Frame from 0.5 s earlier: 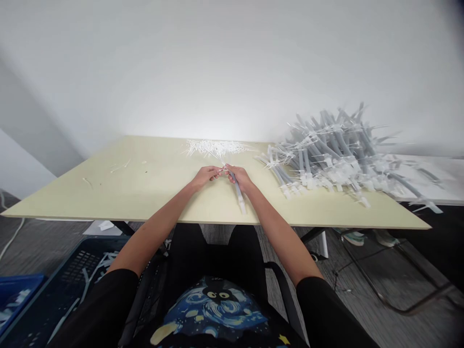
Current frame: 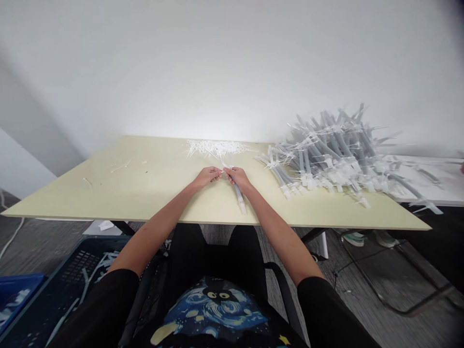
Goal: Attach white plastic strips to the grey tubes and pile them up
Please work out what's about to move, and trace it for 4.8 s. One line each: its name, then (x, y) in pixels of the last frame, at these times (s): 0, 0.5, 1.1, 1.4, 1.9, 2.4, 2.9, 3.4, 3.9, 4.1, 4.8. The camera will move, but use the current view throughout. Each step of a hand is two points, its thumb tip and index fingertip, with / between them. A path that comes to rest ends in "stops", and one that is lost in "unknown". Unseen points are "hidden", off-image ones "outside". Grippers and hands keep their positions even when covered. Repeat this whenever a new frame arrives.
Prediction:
right hand: (224, 168)/(227, 174) (224, 168)/(226, 174) (221, 171)/(224, 174) (222, 170)/(226, 174) (224, 168)/(226, 171) (226, 165)/(221, 167) (229, 163)/(223, 167) (225, 166)/(225, 173) (227, 163)/(223, 174) (226, 163)/(222, 174) (231, 161)/(224, 168)

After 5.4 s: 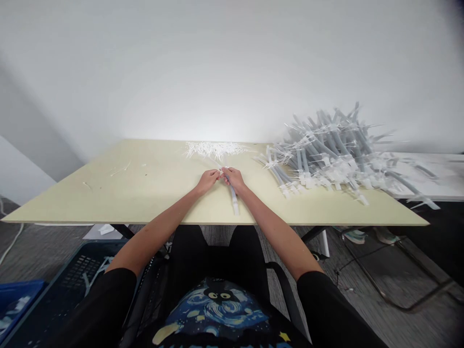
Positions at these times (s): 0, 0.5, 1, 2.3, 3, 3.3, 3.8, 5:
grey Y-shaped tube: (228, 175) (224, 175) (226, 176) (225, 175) (233, 174) (234, 172) (233, 171) (243, 162)
white plastic zip tie: hidden hidden hidden hidden hidden hidden (200, 165) (215, 172)
left hand: (219, 174)/(217, 180) (218, 173)/(216, 179) (221, 171)/(220, 175) (220, 170)/(220, 174) (210, 170)/(208, 170) (196, 169)/(201, 162) (198, 168)/(199, 170) (212, 172)/(213, 178)
right hand: (222, 168)/(222, 172) (220, 168)/(221, 175) (229, 164)/(222, 174) (225, 166)/(223, 172) (234, 164)/(235, 169) (232, 167)/(233, 168) (233, 164)/(231, 167) (246, 157)/(241, 155)

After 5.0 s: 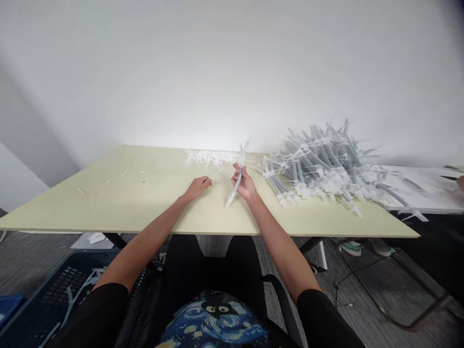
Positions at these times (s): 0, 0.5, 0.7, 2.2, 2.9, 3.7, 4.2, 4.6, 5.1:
grey Y-shaped tube: (241, 171) (232, 172) (228, 176) (225, 179) (228, 179) (228, 182) (228, 181) (227, 185) (226, 186)
left hand: (210, 180)/(211, 186) (207, 181)/(210, 185) (209, 179)/(213, 184) (213, 177)/(215, 179) (216, 181)/(218, 180) (216, 182)/(217, 181) (215, 183)/(217, 181) (217, 183)/(218, 183) (218, 184)/(220, 185)
right hand: (243, 167)/(239, 165) (232, 172)/(231, 170) (226, 176)/(227, 172) (228, 176)/(227, 177) (229, 174)/(228, 177) (229, 178)/(223, 178) (230, 175)/(223, 177) (224, 176)/(222, 181) (221, 179)/(221, 185)

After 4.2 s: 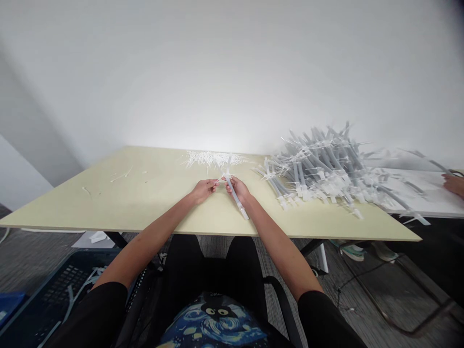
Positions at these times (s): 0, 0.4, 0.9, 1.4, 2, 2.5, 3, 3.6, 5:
right hand: (231, 176)/(224, 178) (226, 177)/(223, 182) (223, 180)/(222, 186) (223, 180)/(223, 186) (226, 176)/(222, 181) (228, 175)/(224, 178) (223, 178)/(222, 182) (222, 180)/(222, 185) (222, 181)/(222, 181)

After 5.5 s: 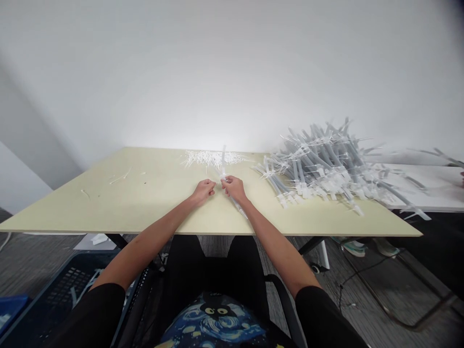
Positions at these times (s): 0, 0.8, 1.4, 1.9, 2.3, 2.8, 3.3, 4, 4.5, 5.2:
grey Y-shaped tube: (225, 183) (227, 184) (216, 185) (217, 184) (218, 182) (217, 183) stops
left hand: (217, 184)/(212, 187) (218, 183)/(216, 186) (218, 178)/(222, 184) (218, 178)/(224, 185) (215, 178)/(216, 184) (215, 178)/(213, 185) (217, 177)/(223, 184) (216, 180)/(216, 185) (216, 182)/(214, 187) (218, 179)/(220, 185)

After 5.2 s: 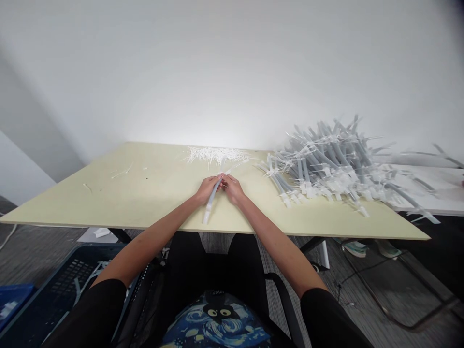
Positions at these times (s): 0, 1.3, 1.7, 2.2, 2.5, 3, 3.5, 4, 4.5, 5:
grey Y-shaped tube: (218, 183) (220, 181) (222, 180) (221, 180) (226, 180) (229, 179) (230, 179) (231, 167) (230, 161) (230, 160)
left hand: (221, 176)/(223, 183) (221, 175)/(226, 181) (223, 179)/(228, 183) (215, 175)/(218, 182) (215, 180)/(214, 176) (214, 182)/(220, 177) (218, 184)/(221, 181) (215, 179)/(219, 179) (211, 174)/(212, 173) (216, 176)/(217, 175)
right hand: (223, 175)/(222, 180) (224, 174)/(225, 180) (228, 172)/(223, 173) (223, 176)/(221, 178) (228, 176)/(225, 178) (230, 174)/(226, 177) (231, 174)/(227, 177) (233, 162)/(230, 162) (227, 165)/(227, 163) (225, 172)/(221, 172)

